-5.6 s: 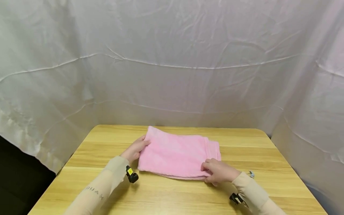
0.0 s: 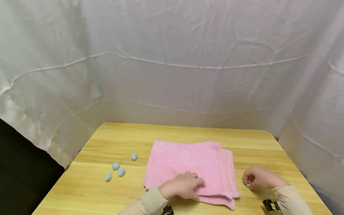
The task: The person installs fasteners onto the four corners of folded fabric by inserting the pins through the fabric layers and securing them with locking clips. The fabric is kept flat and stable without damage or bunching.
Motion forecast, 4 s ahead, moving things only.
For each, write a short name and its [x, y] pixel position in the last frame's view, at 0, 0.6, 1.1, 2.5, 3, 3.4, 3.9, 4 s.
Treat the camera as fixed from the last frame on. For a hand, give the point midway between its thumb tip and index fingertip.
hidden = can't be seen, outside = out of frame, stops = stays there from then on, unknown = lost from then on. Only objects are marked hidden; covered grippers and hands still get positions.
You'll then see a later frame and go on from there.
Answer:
small blue fastener pin: [248, 185] [245, 180] [235, 167] [205, 158] hidden hidden hidden hidden
left hand: [203, 194] [203, 185] [198, 167] [198, 159] [200, 161] [201, 163] [182, 156] [173, 150]
right hand: [251, 186] [246, 181] [235, 167] [206, 158] [207, 150] [207, 157] stops

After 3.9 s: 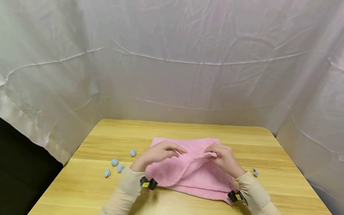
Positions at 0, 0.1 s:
left hand: [181, 152] [172, 147]

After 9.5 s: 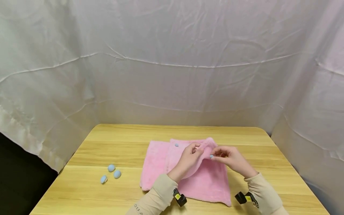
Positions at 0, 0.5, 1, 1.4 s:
right hand: [213, 157] [209, 154] [211, 147] [210, 156]

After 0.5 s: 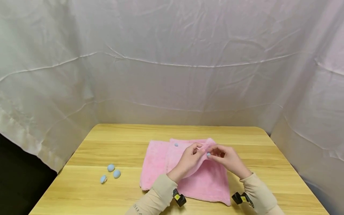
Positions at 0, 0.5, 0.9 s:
right hand: [209, 154] [210, 147] [209, 155]

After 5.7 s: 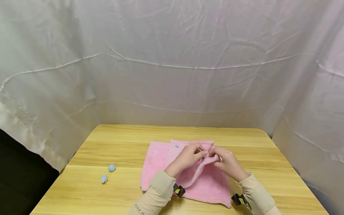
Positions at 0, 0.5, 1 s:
left hand: [208, 153] [206, 150] [206, 161]

